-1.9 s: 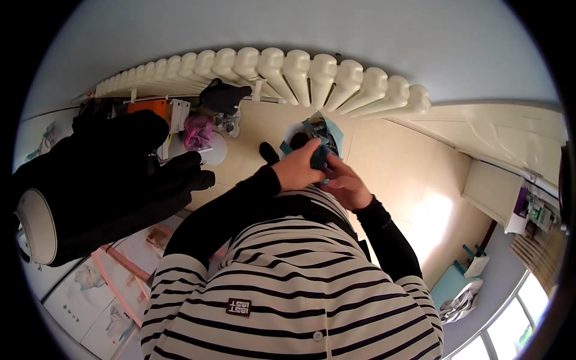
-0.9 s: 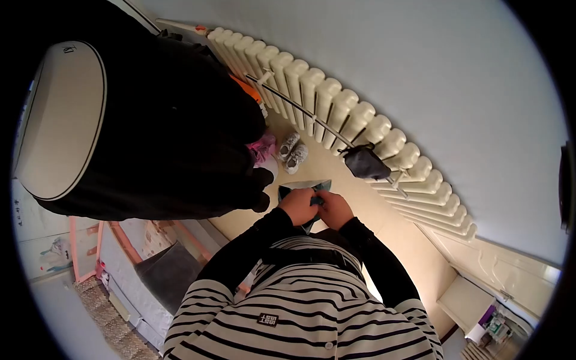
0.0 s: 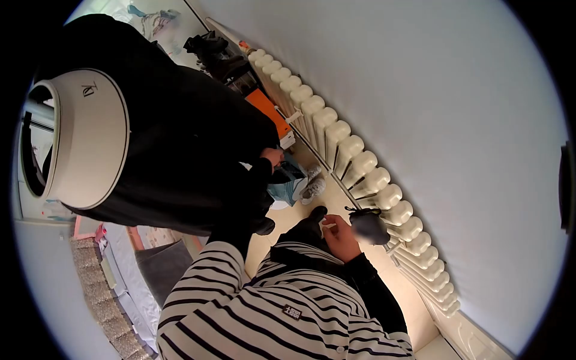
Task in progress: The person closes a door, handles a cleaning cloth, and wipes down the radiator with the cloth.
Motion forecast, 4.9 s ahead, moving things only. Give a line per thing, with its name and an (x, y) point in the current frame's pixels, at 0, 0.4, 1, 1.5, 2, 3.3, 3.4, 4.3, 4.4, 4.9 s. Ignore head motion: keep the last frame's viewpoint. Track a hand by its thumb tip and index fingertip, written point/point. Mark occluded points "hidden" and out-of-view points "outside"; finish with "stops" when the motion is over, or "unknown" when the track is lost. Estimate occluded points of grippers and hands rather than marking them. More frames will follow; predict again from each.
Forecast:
teal tote bag: (287, 180) (290, 156) (285, 144) stops
dark gray and yellow cleaning cloth: (369, 226) (369, 226) (369, 226) (369, 226) (369, 226) (371, 252) (366, 246) (303, 127) (319, 147) (299, 121)
left hand: (281, 150)/(281, 156) (270, 129)/(267, 134) (279, 108)/(280, 109) (279, 119)/(275, 107) (302, 147)/(304, 139) (367, 256)/(366, 245) (357, 254)/(347, 243) (305, 140)/(297, 128) (320, 157)/(312, 144) (302, 131)/(294, 123)
right hand: (325, 229)/(327, 218) (340, 218)/(344, 208) (341, 210)/(345, 201) (338, 209)/(340, 203) (368, 246)/(368, 243) (389, 259)/(376, 251) (379, 256)/(373, 243) (380, 196)/(385, 182) stops

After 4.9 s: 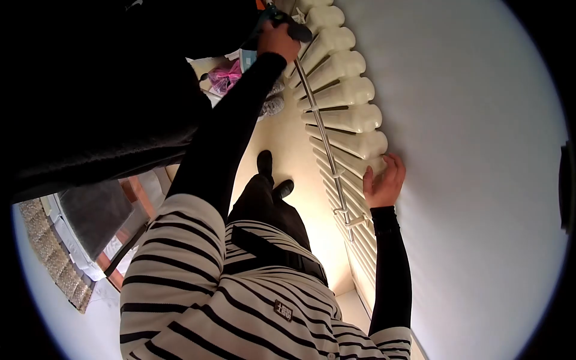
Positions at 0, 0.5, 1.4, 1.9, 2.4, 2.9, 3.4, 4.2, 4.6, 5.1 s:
dark gray and yellow cleaning cloth: (293, 29) (317, 94) (339, 197) (377, 190) (377, 226) (378, 265) (348, 267) (276, 208) (280, 135) (312, 57)
left hand: (295, 43)/(288, 29) (315, 112)/(314, 96) (333, 207)/(344, 192) (378, 200)/(386, 176) (371, 238)/(385, 222) (370, 274)/(380, 259) (349, 267)/(348, 257) (280, 204)/(278, 195) (277, 129)/(287, 126) (335, 79)/(326, 51)
right hand: (371, 168)/(386, 157) (371, 169)/(386, 159) (381, 169)/(386, 163) (400, 244)/(388, 251) (404, 277)/(391, 284) (402, 298)/(390, 302) (409, 288)/(396, 293) (363, 147)/(373, 130) (334, 74)/(339, 50) (333, 71)/(336, 48)

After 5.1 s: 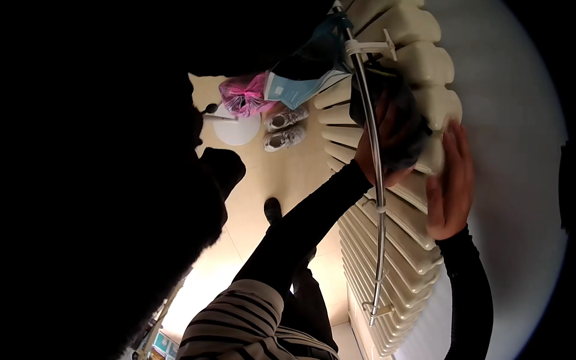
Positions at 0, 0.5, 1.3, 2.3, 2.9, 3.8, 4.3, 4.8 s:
dark gray and yellow cleaning cloth: (389, 117) (352, 111) (372, 136) (321, 132) (410, 177) (364, 187) (355, 173) (330, 164)
left hand: (413, 160)/(415, 116) (360, 121)/(372, 107) (382, 157)/(383, 141) (326, 129)/(331, 135) (398, 214)/(418, 207) (366, 202)/(369, 187) (366, 208)/(367, 187) (335, 167)/(340, 169)
right hand: (436, 176)/(449, 134) (432, 175)/(453, 130) (433, 176)/(449, 131) (433, 184)/(454, 131) (437, 194)/(456, 131) (437, 204)/(455, 134) (440, 222)/(455, 132) (438, 203)/(455, 135)

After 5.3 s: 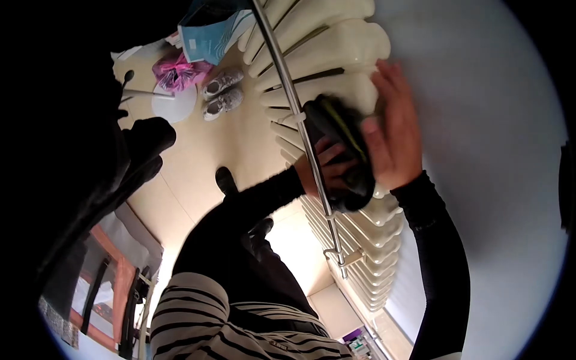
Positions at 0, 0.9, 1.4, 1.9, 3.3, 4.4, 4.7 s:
dark gray and yellow cleaning cloth: (339, 151) (284, 143) (347, 181) (299, 166) (300, 175) (298, 181) (335, 214)
left hand: (340, 189)/(352, 177) (294, 149)/(297, 149) (342, 220)/(352, 201) (320, 181)/(307, 167) (316, 181)/(302, 172) (309, 186)/(300, 179) (344, 243)/(346, 227)
right hand: (370, 115)/(383, 72) (368, 121)/(377, 68) (370, 117)/(386, 80) (372, 109)/(381, 73) (364, 228)/(386, 181) (364, 232)/(380, 184) (371, 238)/(379, 193)

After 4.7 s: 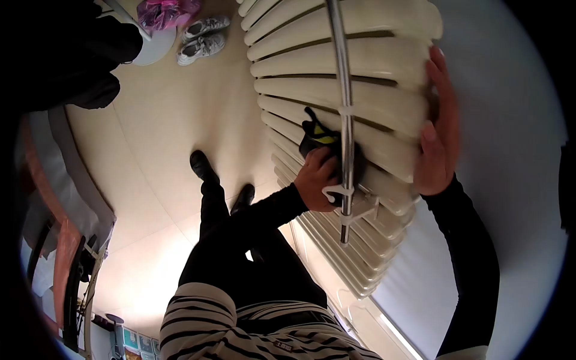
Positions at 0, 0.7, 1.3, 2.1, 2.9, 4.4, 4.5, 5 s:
dark gray and yellow cleaning cloth: (329, 153) (320, 194) (324, 177) (270, 132) (270, 143) (345, 239) (352, 247) (351, 238)
left hand: (339, 196)/(345, 170) (340, 214)/(325, 191) (331, 204)/(325, 182) (280, 136)/(274, 129) (283, 145)/(275, 142) (348, 253)/(342, 236) (351, 259)/(350, 245) (355, 254)/(353, 238)
right hand: (430, 127)/(432, 61) (434, 229)/(450, 182) (392, 233)/(415, 188) (386, 227)/(419, 183) (385, 229)/(413, 184) (403, 230)/(411, 202) stops

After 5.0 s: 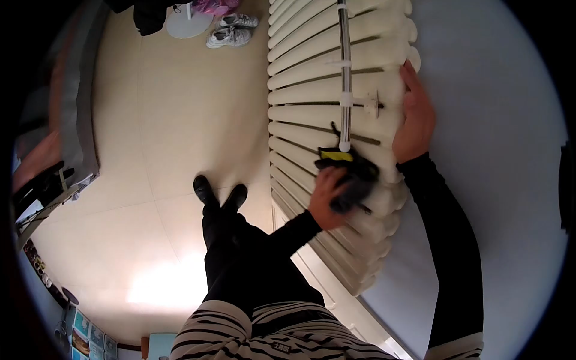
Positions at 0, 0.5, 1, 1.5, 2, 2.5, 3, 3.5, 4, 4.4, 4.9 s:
dark gray and yellow cleaning cloth: (349, 177) (327, 163) (272, 143) (316, 174) (312, 173) (350, 181) (356, 196) (271, 151) (341, 205) (298, 170) (315, 197)
left hand: (354, 204)/(352, 178) (333, 191)/(333, 167) (281, 143)/(278, 143) (327, 187)/(322, 178) (328, 206)/(332, 183) (356, 199)/(353, 187) (356, 230)/(358, 200) (281, 150)/(278, 152) (355, 235)/(351, 209) (311, 184)/(301, 175) (330, 222)/(321, 202)
right hand: (409, 94)/(404, 70) (404, 89)/(401, 65) (400, 92)/(403, 67) (400, 104)/(413, 77) (405, 97)/(413, 75) (410, 176)/(430, 151) (394, 183)/(411, 151) (390, 184)/(411, 152) (388, 182)/(409, 149) (391, 183)/(410, 152) (391, 187)/(411, 158)

